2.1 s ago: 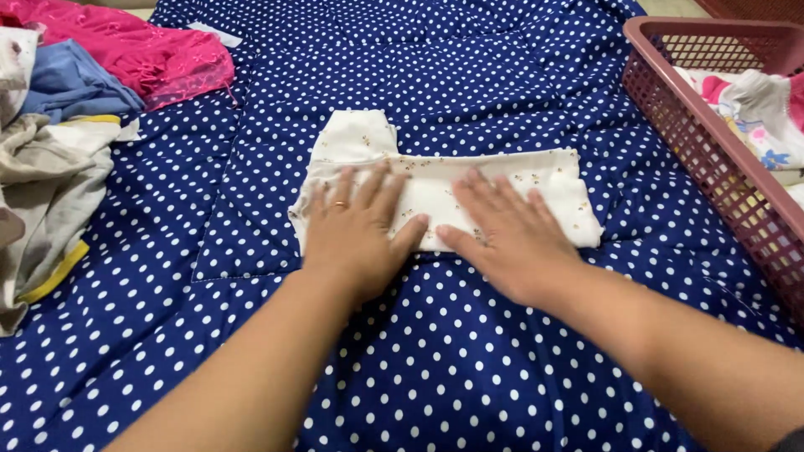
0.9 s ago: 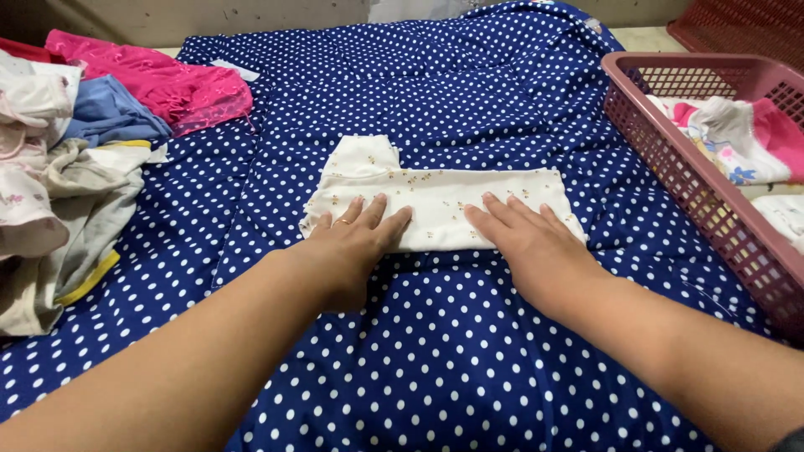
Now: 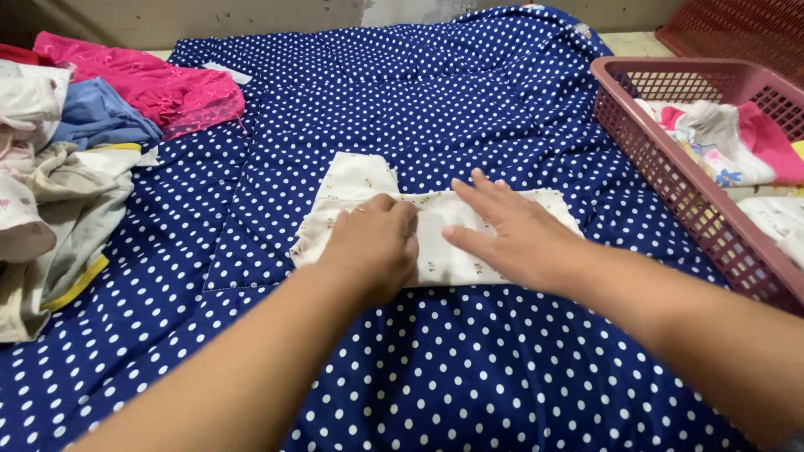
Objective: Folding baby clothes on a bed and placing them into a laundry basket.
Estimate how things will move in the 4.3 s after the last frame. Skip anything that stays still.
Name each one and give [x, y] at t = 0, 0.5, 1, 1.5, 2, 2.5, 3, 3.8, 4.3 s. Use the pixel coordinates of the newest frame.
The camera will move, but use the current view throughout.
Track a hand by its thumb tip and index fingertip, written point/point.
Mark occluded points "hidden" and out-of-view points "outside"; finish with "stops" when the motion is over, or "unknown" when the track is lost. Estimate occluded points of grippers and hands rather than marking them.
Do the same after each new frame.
left hand: [410, 241]/[409, 223] [412, 226]/[385, 178] [373, 181]/[325, 162] [351, 201]/[351, 186] [351, 206]/[361, 200] [347, 208]/[366, 221] [396, 226]/[392, 188] [411, 229]/[415, 191] [411, 229]/[415, 193]
right hand: [458, 236]/[461, 188] [473, 239]/[492, 189] [469, 235]/[490, 187] [469, 237]/[489, 188] [470, 238]/[491, 189] [472, 238]/[492, 190] [471, 240]/[491, 190] [483, 234]/[492, 191] [494, 224]/[500, 187]

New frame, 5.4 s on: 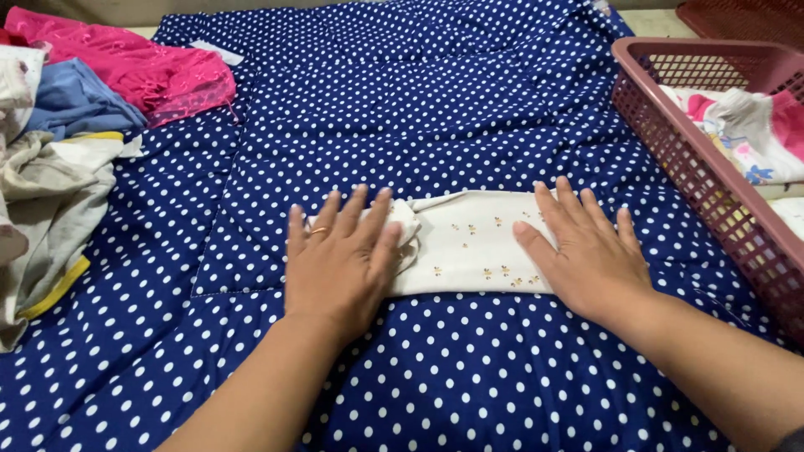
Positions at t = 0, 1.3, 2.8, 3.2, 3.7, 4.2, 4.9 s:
white floral baby shirt: [455, 242] [487, 230] [521, 235] [520, 240] [514, 234] stops
left hand: [399, 237]/[388, 187] [431, 179]/[412, 168] [481, 276]/[504, 235] [483, 283]/[514, 241] [508, 243]/[503, 188] [510, 259]/[495, 200] [503, 262]/[447, 203]
right hand: [519, 231]/[538, 184] [509, 172]/[457, 202] [560, 203]/[541, 210] [564, 208]/[548, 214] [492, 198]/[500, 159] [496, 227]/[513, 178] [531, 240]/[592, 198]

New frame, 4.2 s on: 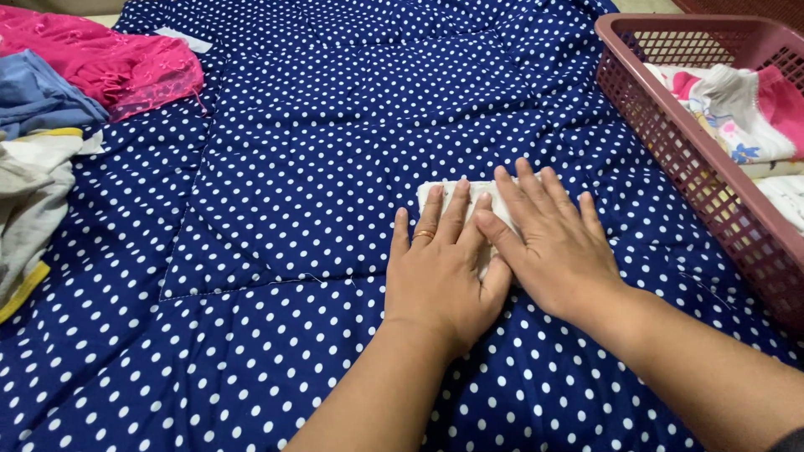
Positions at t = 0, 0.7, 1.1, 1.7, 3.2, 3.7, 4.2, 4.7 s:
white floral baby shirt: [490, 226] [490, 226] [514, 234] [519, 228] outside outside outside outside
left hand: [496, 253]/[479, 191] [488, 257]/[429, 196] [473, 250]/[452, 178] [481, 257]/[461, 173] outside outside outside outside
right hand: [480, 220]/[498, 168] [517, 232]/[579, 186] [526, 241]/[591, 202] [548, 226]/[555, 212] outside outside outside outside

